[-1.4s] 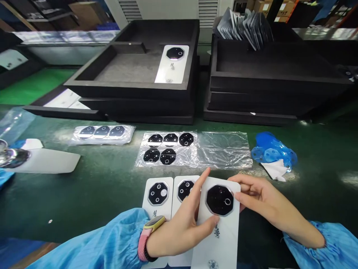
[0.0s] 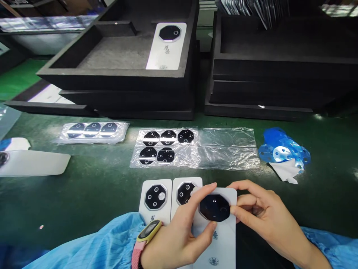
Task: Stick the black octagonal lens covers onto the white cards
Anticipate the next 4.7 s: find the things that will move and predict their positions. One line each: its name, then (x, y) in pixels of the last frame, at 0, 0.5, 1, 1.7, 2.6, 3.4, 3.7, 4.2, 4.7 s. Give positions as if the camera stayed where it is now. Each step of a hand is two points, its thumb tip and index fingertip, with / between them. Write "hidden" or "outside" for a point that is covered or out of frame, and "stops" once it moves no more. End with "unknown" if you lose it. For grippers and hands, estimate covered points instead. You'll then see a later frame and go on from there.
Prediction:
white card with octagonal camera frame: (216, 235) (214, 231) (213, 235) (212, 235) (214, 236) (213, 238) (213, 239) (213, 238) (215, 243)
black octagonal lens cover: (214, 208) (217, 210) (220, 210) (217, 206) (218, 211) (220, 212) (220, 212) (221, 213) (223, 210)
left hand: (211, 222)/(216, 182) (210, 220)/(222, 194) (215, 224)/(227, 192) (214, 220)/(225, 190) (210, 223)/(225, 198) (214, 226)/(226, 190) (212, 224)/(227, 189) (213, 227)/(224, 188) (218, 232)/(224, 187)
right hand: (224, 204)/(220, 195) (227, 204)/(228, 204) (227, 198)/(227, 206) (233, 192)/(227, 199) (231, 201)/(230, 187) (227, 202)/(229, 211) (227, 205)/(224, 208) (228, 205)/(226, 216) (232, 197)/(228, 194)

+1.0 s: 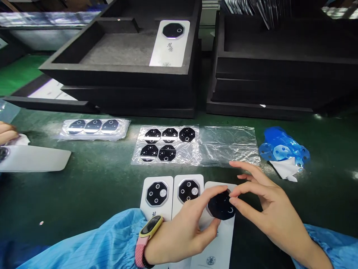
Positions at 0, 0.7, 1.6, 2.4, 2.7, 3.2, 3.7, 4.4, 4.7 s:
white card with octagonal camera frame: (215, 230) (215, 230) (216, 231) (215, 233) (215, 233) (215, 233) (216, 238) (218, 242) (218, 242)
left hand: (216, 220)/(229, 188) (215, 216)/(227, 186) (212, 219)/(227, 194) (215, 222)/(228, 187) (213, 220)/(229, 185) (214, 222)/(226, 185) (220, 228)/(225, 184) stops
right hand: (229, 195)/(229, 202) (235, 188)/(229, 195) (233, 197)/(232, 183) (229, 199)/(230, 207) (229, 201)/(226, 204) (230, 201)/(228, 212) (234, 193)/(230, 191) (227, 196)/(223, 203) (230, 197)/(223, 201)

